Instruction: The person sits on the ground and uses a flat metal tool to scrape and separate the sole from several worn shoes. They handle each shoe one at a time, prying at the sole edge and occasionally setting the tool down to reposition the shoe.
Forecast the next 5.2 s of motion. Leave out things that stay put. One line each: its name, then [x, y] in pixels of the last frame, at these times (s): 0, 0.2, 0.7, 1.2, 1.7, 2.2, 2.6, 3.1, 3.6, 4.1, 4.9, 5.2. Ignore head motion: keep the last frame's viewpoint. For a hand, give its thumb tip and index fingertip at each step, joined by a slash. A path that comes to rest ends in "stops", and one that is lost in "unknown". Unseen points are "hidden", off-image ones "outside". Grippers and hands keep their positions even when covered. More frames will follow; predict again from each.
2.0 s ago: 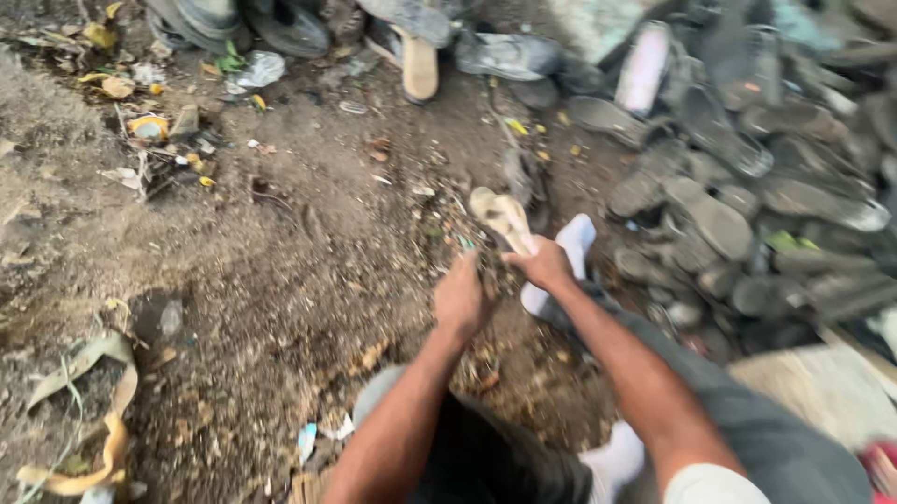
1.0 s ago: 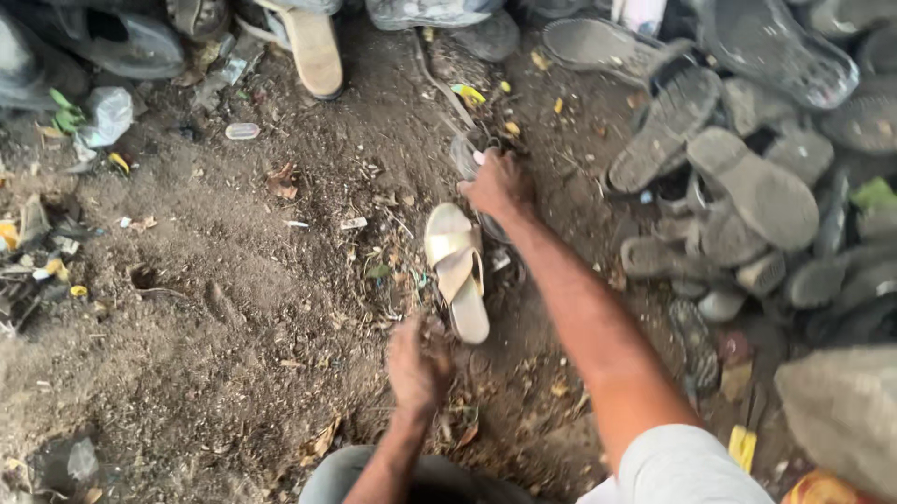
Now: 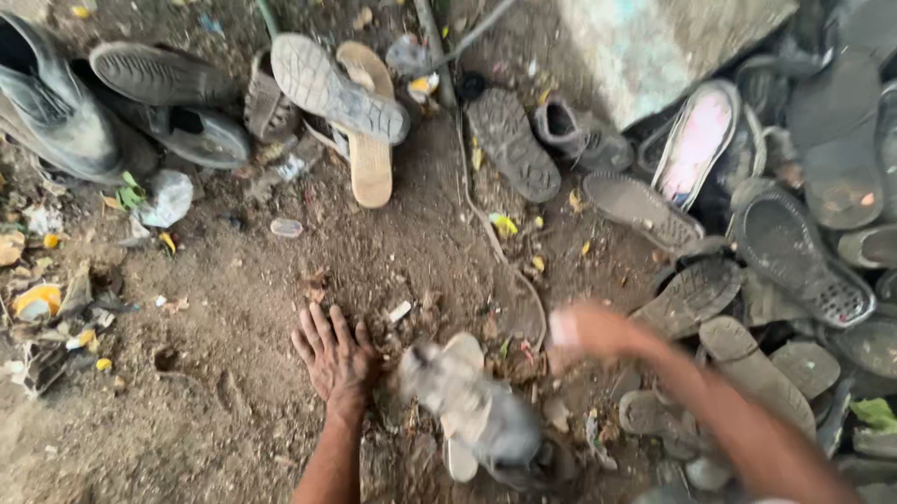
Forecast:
flat metal blade tool: [502, 129] [502, 105] [434, 79] [367, 53] hidden hidden hidden hidden [329, 125] hidden hidden [553, 429]
dusty blue-gray shoe: [474, 409] [461, 439] stops
gray shoe with treaded sole: [513, 143] [507, 142] [539, 436] hidden hidden hidden hidden hidden hidden hidden outside outside
shoe with light gray sole: [338, 88] [338, 88] [338, 88] [368, 107] [411, 385] hidden hidden hidden hidden hidden hidden hidden
tan-soled flip-flop: [367, 133] [367, 133] [367, 133] [395, 174] [450, 359] [455, 338] stops
small brown sandal: [269, 98] [269, 98] [269, 98] [269, 98] [269, 98] [269, 98] [290, 95] [357, 251] [411, 376] [455, 479] stops
gray lace-up ankle shoe: [53, 105] [53, 105] [53, 105] [53, 105] [53, 105] [110, 67] [118, 99] [315, 269] outside stops
flat tan-soled shoe: hidden hidden outside outside outside outside outside outside [100, 145] [191, 310] [340, 471] [340, 471]
small gray boot: hidden hidden hidden hidden hidden hidden hidden [59, 66] [74, 71] [268, 237] outside outside
black strap shoe: [189, 133] [189, 133] [189, 133] [189, 133] [189, 133] [189, 133] [189, 133] [189, 133] [263, 129] [273, 156] [498, 400] outside
dark shoe with ribbed sole: [161, 74] [161, 74] [161, 74] [161, 74] [161, 74] [161, 74] [161, 74] [161, 74] [306, 85] [331, 133] [540, 381] [591, 481]
left hand: [357, 325]/[328, 304] [359, 322]/[330, 304] [368, 333]/[341, 312] [382, 336]/[354, 314] [276, 345]/[254, 334] [191, 112]/[77, 63] [189, 140]/[89, 80] [314, 340]/[318, 293] [168, 112]/[106, 83] [259, 240]/[260, 230] outside outside
right hand: [539, 347]/[545, 333] [501, 160]/[530, 147] [533, 401]/[551, 369] [368, 103]/[373, 81] [463, 376]/[442, 341] [479, 128]/[473, 121] [344, 86]/[327, 73] [490, 376]/[481, 376] [316, 175]/[354, 143] [330, 204]/[366, 192] [510, 398]/[524, 373] [541, 457]/[555, 429]

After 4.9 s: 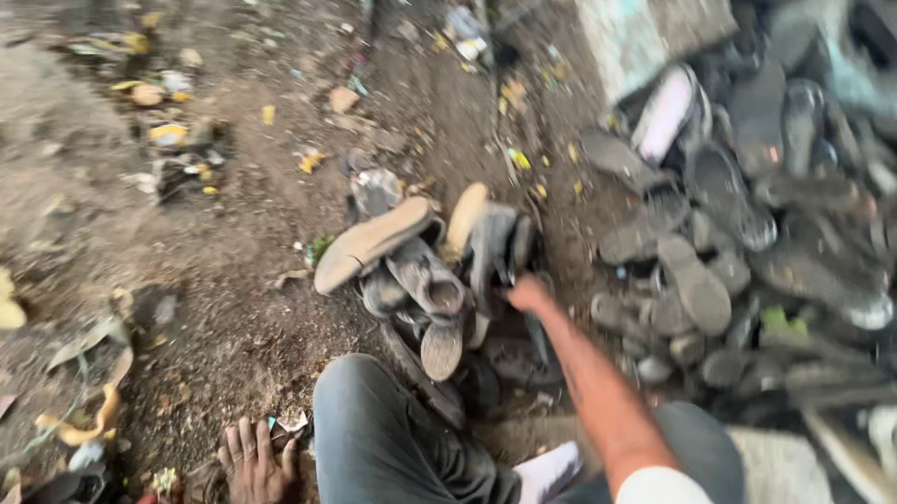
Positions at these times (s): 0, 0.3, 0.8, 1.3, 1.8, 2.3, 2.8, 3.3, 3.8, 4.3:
flat metal blade tool: hidden [529, 298] [552, 405] [531, 370] [512, 339] [497, 313] [600, 406] [557, 455] [655, 437] hidden
dark brown shoe: [423, 375] [423, 375] [423, 375] [382, 382] [435, 447] [423, 375] [466, 362] [489, 388] [517, 406] [528, 404]
black strap shoe: [492, 256] [512, 302] stops
dark shoe with ribbed sole: [524, 249] [562, 276] stops
left hand: [283, 431]/[249, 412] [275, 477]/[248, 452] [255, 503]/[236, 477] outside [455, 456]/[443, 381] [465, 362]/[462, 307] [448, 356]/[435, 354] [461, 407]/[457, 388] [506, 418]/[501, 405] [502, 432]/[500, 430]
right hand: [494, 294]/[507, 280] [518, 318]/[530, 303] [553, 433]/[568, 423] [419, 429]/[438, 418] [487, 425]/[511, 409] [479, 342]/[498, 343] [568, 427]/[568, 417] [552, 467]/[554, 458] [644, 475]/[638, 465] outside

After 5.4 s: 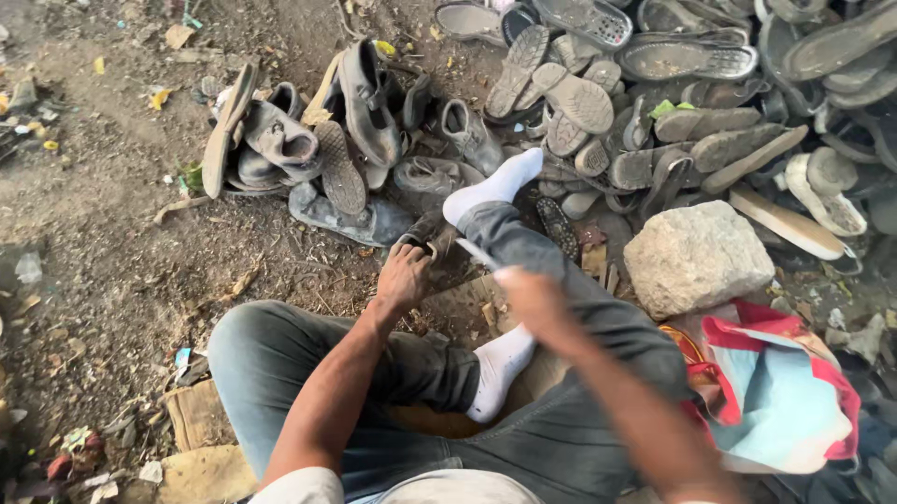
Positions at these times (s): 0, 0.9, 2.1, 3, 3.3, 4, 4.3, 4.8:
flat metal blade tool: [479, 256] [446, 290] [477, 318] hidden hidden [446, 237] hidden hidden
dark brown shoe: [435, 252] [430, 255] [469, 263] [483, 268] [482, 286] [420, 259] [419, 262] [422, 248]
left hand: [425, 274]/[426, 264] [423, 275]/[425, 272] [487, 275]/[485, 270] [498, 261]/[501, 253] [466, 293]/[474, 289] [453, 246]/[446, 241] [454, 245]/[446, 240] [443, 237]/[441, 236]
right hand: [508, 283]/[502, 284] [456, 299]/[456, 296] [474, 321]/[473, 315] [439, 310]/[440, 306] [463, 326]/[465, 322] [456, 265]/[460, 270] [456, 287]/[454, 285] [448, 296]/[445, 292]

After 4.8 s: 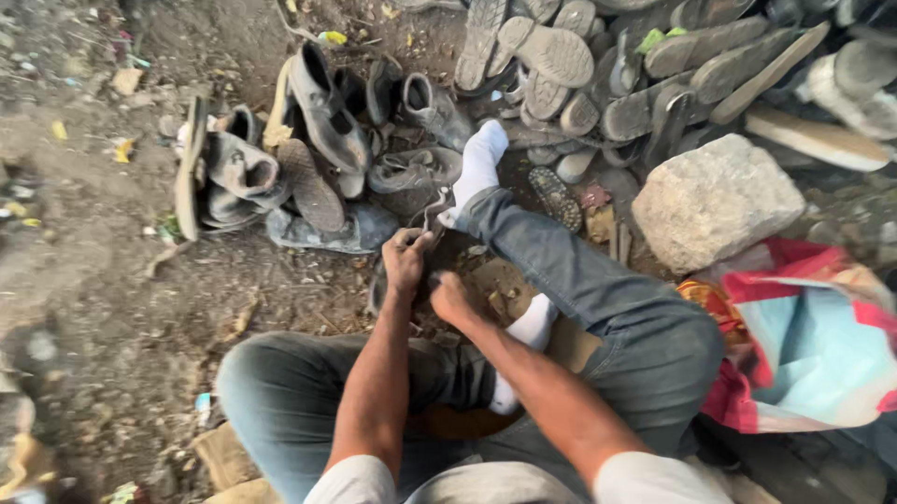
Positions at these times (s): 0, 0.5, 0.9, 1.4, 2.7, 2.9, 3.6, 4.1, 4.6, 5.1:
flat metal blade tool: hidden hidden [460, 297] [450, 320] [445, 313] [453, 277] [429, 238] [454, 263] [478, 288] [453, 277]
dark brown shoe: [406, 259] [412, 255] [412, 228] [417, 245] [445, 278] [435, 272] [426, 264] [440, 268] [440, 268] [438, 256]
left hand: [426, 243]/[424, 242] [438, 269]/[415, 240] [436, 254]/[417, 244] [434, 251]/[422, 256] [402, 248]/[413, 261] [389, 265]/[387, 275] [380, 277]/[367, 275] [347, 290]/[335, 287] [51, 473]/[33, 467] [427, 267]/[416, 239]
right hand: [447, 300]/[443, 295] [439, 315]/[445, 318] [457, 300]/[462, 303] [454, 330]/[459, 342] [443, 343]/[440, 346] [469, 306]/[467, 288] [441, 279]/[438, 276] [450, 324]/[429, 302] [495, 309]/[502, 313] [469, 303]/[468, 290]

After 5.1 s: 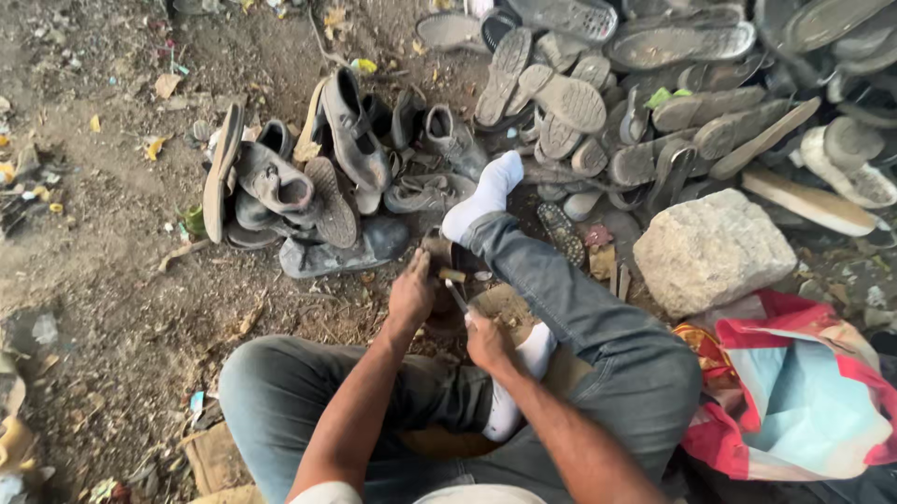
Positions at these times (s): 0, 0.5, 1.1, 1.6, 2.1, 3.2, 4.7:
flat metal blade tool: [457, 295] [454, 283] [753, 128] [484, 280] [461, 282] [416, 294] hidden
dusty blue-gray shoe: [343, 248] [343, 248] [344, 243] [365, 237] [441, 269] [422, 269] [445, 262]
dark brown shoe: [446, 273] [436, 287] [657, 155] hidden hidden hidden hidden
left hand: [433, 283]/[426, 254] [243, 305]/[237, 292] [335, 262]/[332, 257] [331, 249]/[324, 230] [423, 296]/[410, 280] [416, 310]/[411, 300] [448, 288]/[438, 284]
right hand: [470, 322]/[469, 310] [448, 310]/[462, 307] [669, 189]/[657, 192] [481, 313]/[478, 317] [474, 310]/[470, 319] [434, 312]/[437, 314] [453, 330]/[451, 336]

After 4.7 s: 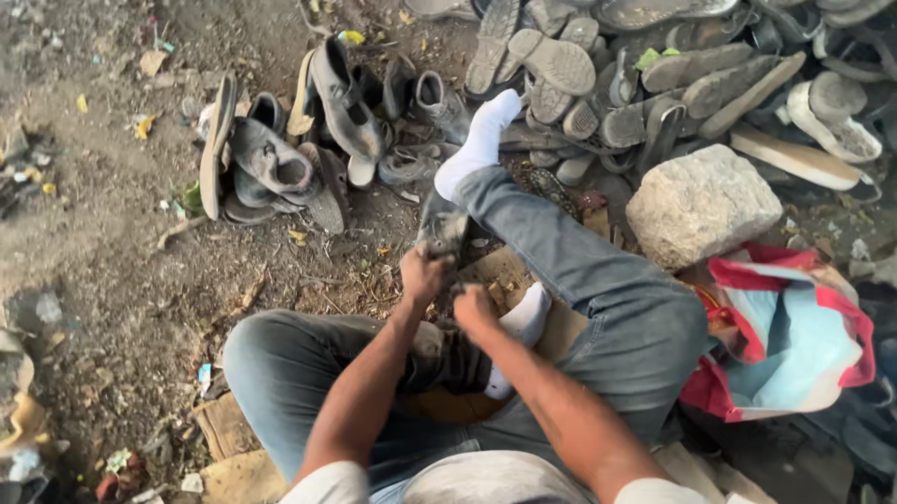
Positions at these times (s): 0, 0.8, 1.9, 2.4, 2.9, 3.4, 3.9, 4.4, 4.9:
flat metal blade tool: hidden hidden hidden hidden [488, 291] hidden hidden hidden [443, 273]
dusty blue-gray shoe: [442, 231] [463, 223] [469, 228] [483, 229] [435, 265] [400, 243] [396, 241] [406, 235] [414, 239]
left hand: [447, 257]/[436, 253] [481, 254]/[471, 254] [491, 226]/[484, 228] [501, 259]/[506, 249] [479, 292]/[476, 277] [441, 221]/[433, 227] [420, 225]/[419, 230] [428, 199]/[425, 207] [420, 202]/[422, 205]
right hand: [454, 298]/[453, 304] [492, 298]/[492, 295] [458, 303]/[458, 306] [465, 275]/[465, 278] [488, 297]/[484, 292] [454, 240]/[457, 242] [439, 285]/[438, 285] [445, 250]/[449, 251] [451, 285]/[449, 286]

